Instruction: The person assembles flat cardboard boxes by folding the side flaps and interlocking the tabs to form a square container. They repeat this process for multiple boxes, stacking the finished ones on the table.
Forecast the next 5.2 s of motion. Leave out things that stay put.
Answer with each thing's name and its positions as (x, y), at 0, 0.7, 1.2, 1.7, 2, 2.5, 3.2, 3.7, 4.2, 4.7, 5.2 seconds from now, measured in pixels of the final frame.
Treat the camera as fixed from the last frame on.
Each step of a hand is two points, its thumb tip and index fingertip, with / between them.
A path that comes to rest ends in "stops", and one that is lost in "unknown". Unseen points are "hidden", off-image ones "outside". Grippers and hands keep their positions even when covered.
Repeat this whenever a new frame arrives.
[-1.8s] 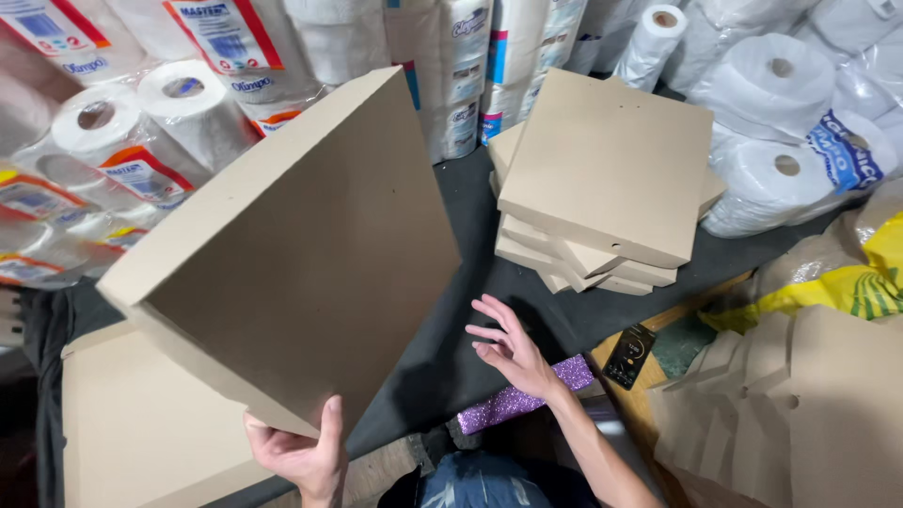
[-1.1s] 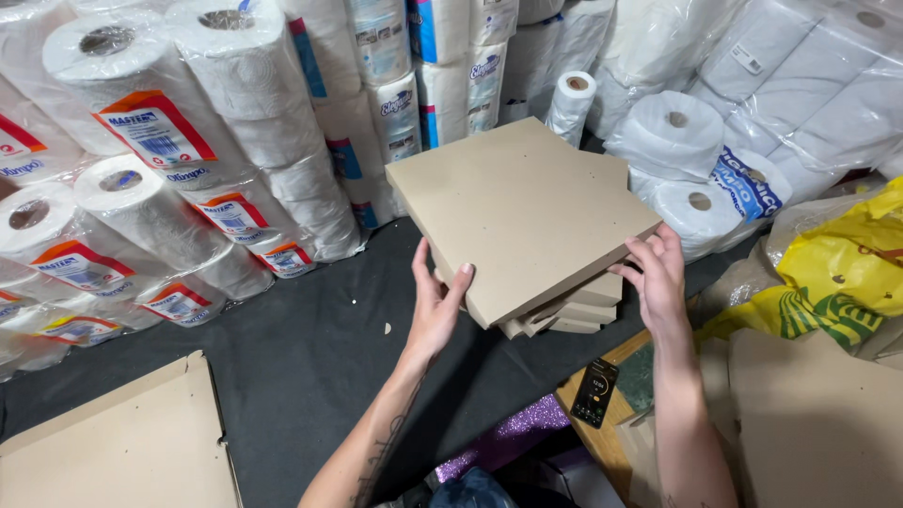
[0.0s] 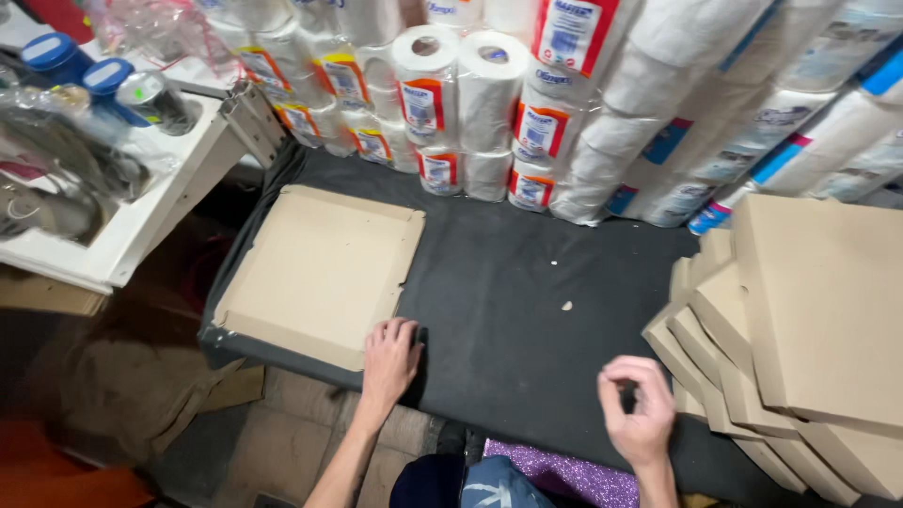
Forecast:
brown cardboard box: (322, 275) (267, 273) (262, 267) (265, 266) (256, 261) (398, 305) (511, 326) (521, 312) (540, 309) (539, 307) (540, 315)
left hand: (420, 346)/(414, 326) (369, 359)/(338, 340) (365, 352)/(353, 347) (354, 338)/(349, 343) (370, 338)/(363, 333) (337, 307)/(332, 285) (392, 321)/(405, 289) (493, 402)/(505, 380) (553, 392)/(545, 397) (485, 423)/(524, 376) (465, 370)/(462, 360)
right hand: (605, 375)/(606, 377) (379, 308)/(394, 292) (381, 304)/(396, 284) (374, 296)/(389, 292) (365, 295)/(374, 276) (514, 360)/(519, 318) (609, 372)/(613, 361) (580, 425)/(576, 416) (577, 410)/(578, 398) (596, 410)/(588, 407) (465, 416)/(475, 403)

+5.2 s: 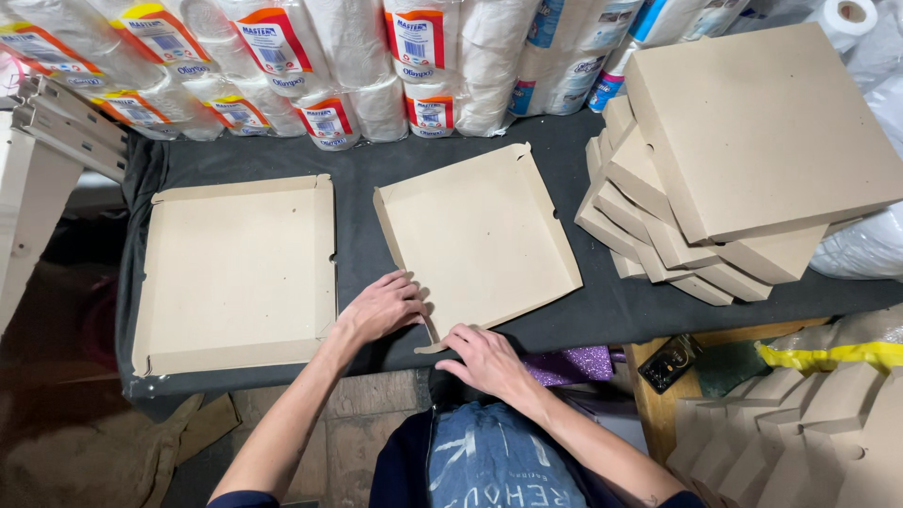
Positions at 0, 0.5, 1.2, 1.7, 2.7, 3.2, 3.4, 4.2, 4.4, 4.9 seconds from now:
brown cardboard box: (477, 243) (446, 230) (437, 240) (439, 246) (449, 238) (445, 236) (435, 245) (437, 257) (435, 248) (440, 242)
left hand: (425, 321)/(420, 313) (470, 323)/(461, 329) (478, 328)/(473, 329) (488, 356)/(491, 330) (465, 331)/(456, 329) (476, 327)/(464, 329) (482, 328)/(474, 330) (379, 374)/(413, 324) (353, 360)/(388, 329) (436, 332)/(431, 332)
right hand: (440, 364)/(445, 348) (503, 334)/(508, 336) (503, 332)/(504, 308) (516, 328)/(505, 328) (484, 345)/(489, 345) (497, 338)/(501, 336) (504, 333)/(504, 333) (537, 301)/(537, 299) (508, 314)/(497, 310) (442, 355)/(449, 352)

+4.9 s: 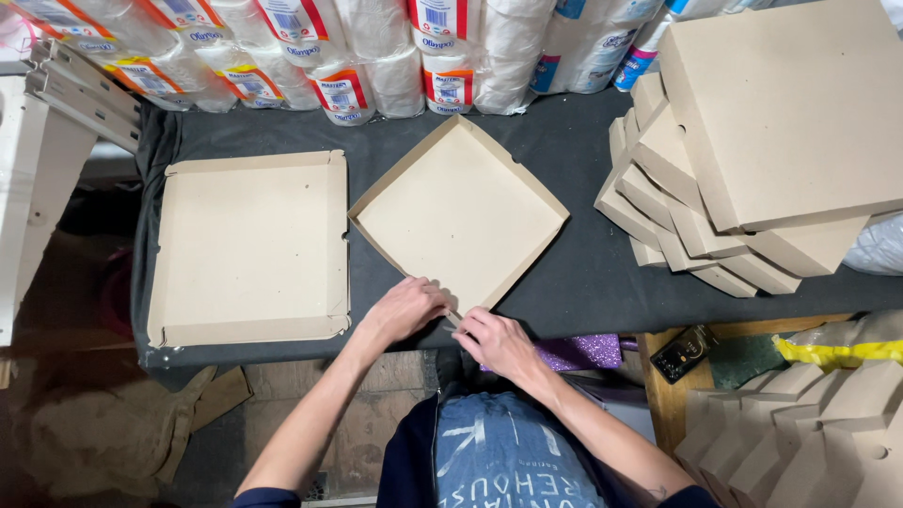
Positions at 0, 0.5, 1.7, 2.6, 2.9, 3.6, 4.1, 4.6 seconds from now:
brown cardboard box: (457, 222) (451, 217) (479, 189) (823, 103) (687, 102) stops
brown cardboard box: (251, 248) (251, 248) (251, 248) (251, 248) (251, 248) (212, 266) (198, 269) (182, 269)
left hand: (451, 313)/(445, 313) (484, 309)/(480, 313) (350, 271)/(372, 217) (732, 107)/(690, 126) (602, 168)/(585, 181) (341, 333)/(299, 308) (326, 334)/(316, 341) (314, 330)/(307, 342)
right hand: (456, 336)/(463, 333) (487, 321)/(492, 318) (596, 272)/(598, 238) outside outside (349, 281)/(351, 250) (324, 269)/(335, 249) (306, 268)/(319, 262)

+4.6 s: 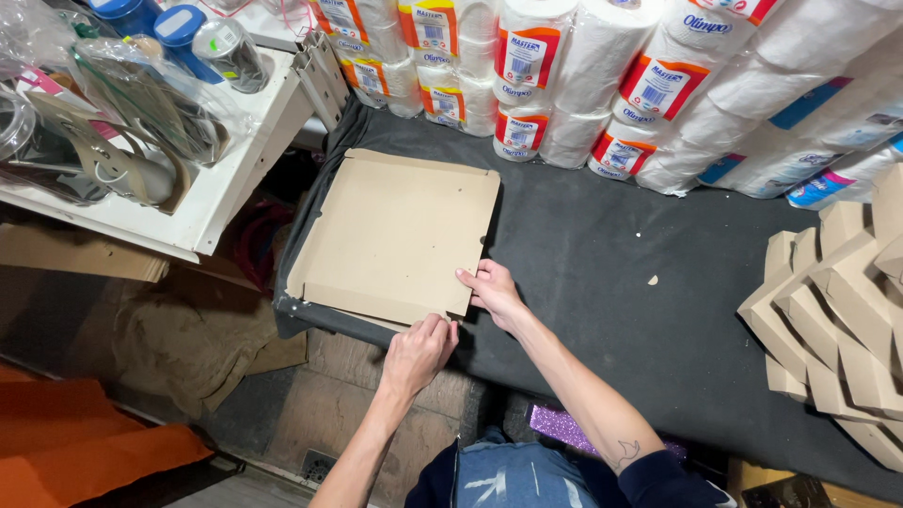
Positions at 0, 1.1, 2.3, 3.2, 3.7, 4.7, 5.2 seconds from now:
brown cardboard box: (397, 240) (427, 249) (659, 359) (701, 322) (712, 319) (687, 304) (712, 284)
left hand: (452, 328)/(442, 336) (453, 337)/(454, 302) (469, 288)/(466, 272) (650, 409)/(638, 405) (656, 403)/(644, 403) (577, 377)/(560, 363) (637, 380)/(617, 376)
right hand: (456, 271)/(463, 269) (474, 263)/(467, 261) (704, 369)/(710, 358) (692, 425)/(687, 419) (673, 414)/(675, 392) (579, 406)/(602, 405) (648, 396)/(648, 396)

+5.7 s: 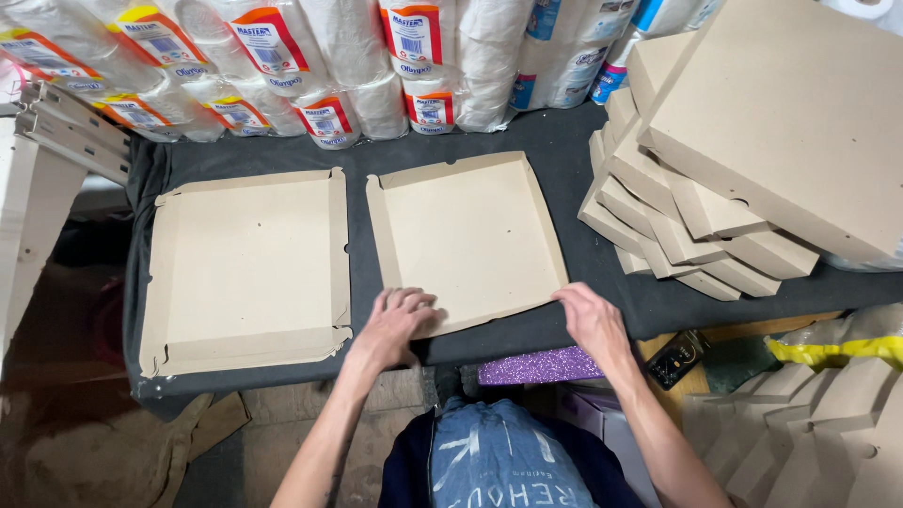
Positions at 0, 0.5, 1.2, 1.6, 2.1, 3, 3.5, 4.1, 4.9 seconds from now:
brown cardboard box: (466, 240) (475, 242) (468, 239) (447, 244) (457, 251) (460, 237) (460, 234) (408, 227) (772, 91)
left hand: (412, 371)/(435, 322) (443, 324)/(431, 317) (484, 336)/(471, 338) (481, 346)/(472, 346) (417, 350)/(417, 334) (465, 335)/(452, 337) (473, 346)/(476, 327) (352, 365)/(324, 320) (678, 65)/(662, 56)
right hand: (566, 303)/(553, 300) (447, 360)/(456, 344) (495, 353)/(502, 345) (498, 353)/(491, 341) (522, 307)/(507, 285) (484, 350)/(492, 352) (485, 344)/(494, 335) (512, 304)/(520, 270) outside

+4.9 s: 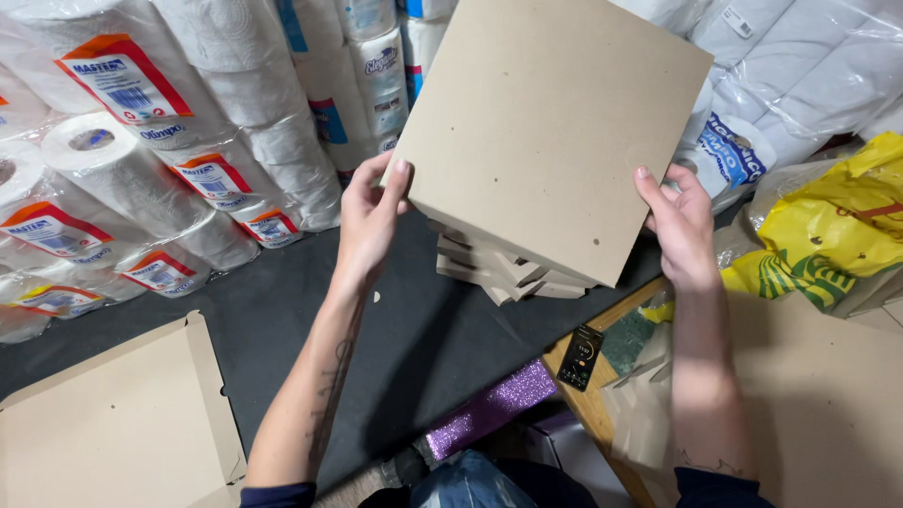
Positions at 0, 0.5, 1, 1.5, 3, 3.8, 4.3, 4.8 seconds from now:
brown cardboard box: (550, 127) (545, 123) (538, 123) (531, 129) stops
brown cardboard box: (120, 423) (120, 423) (120, 423) (120, 423) (96, 477) (129, 445) (232, 450) (331, 375)
left hand: (405, 162)/(403, 153) (415, 68)/(400, 78) (427, 94)/(404, 84) (419, 123)/(389, 99) (238, 507)/(202, 483) outside outside (343, 468)/(341, 462)
right hand: (641, 170)/(649, 167) (597, 157)/(615, 169) (549, 189)/(565, 195) (561, 211)/(580, 214) (208, 466)/(241, 424) (206, 451)/(212, 418) (367, 388)/(349, 406) (430, 343)/(408, 342)

